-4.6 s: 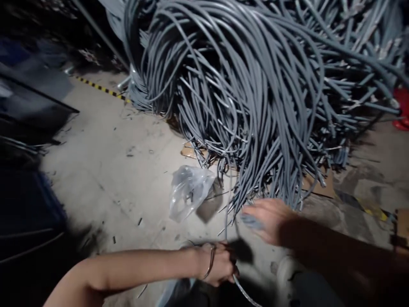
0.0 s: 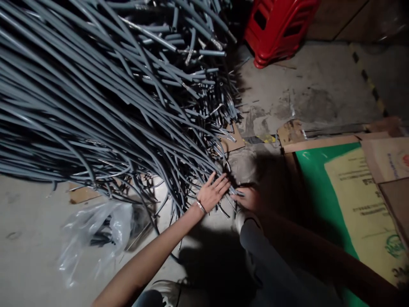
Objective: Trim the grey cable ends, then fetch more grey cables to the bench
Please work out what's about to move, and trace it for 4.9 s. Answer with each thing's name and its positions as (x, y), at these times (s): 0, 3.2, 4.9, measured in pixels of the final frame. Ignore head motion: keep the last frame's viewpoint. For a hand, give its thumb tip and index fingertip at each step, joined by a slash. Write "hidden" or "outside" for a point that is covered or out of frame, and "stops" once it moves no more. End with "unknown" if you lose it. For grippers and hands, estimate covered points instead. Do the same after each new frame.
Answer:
handful of grey cable sheath offcuts: (238, 194) hidden (221, 197)
left hand: (224, 190)/(232, 182) (172, 242)/(160, 242) (199, 220)/(200, 219)
right hand: (232, 194)/(238, 199) (274, 191)/(275, 191) (215, 200)/(219, 197)

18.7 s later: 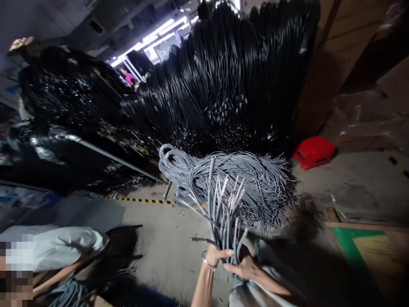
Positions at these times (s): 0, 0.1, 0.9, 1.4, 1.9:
bundle of grey cables: (228, 239) (227, 238) (214, 211) (160, 179) (165, 153)
left hand: (232, 252)/(231, 230) (232, 249)/(229, 227) (215, 216)/(212, 197) (152, 178)/(164, 172) (160, 153)/(159, 150)
right hand: (227, 264)/(224, 245) (227, 260)/(224, 241) (208, 229)/(207, 219) (157, 188)/(164, 181) (164, 156)/(171, 155)

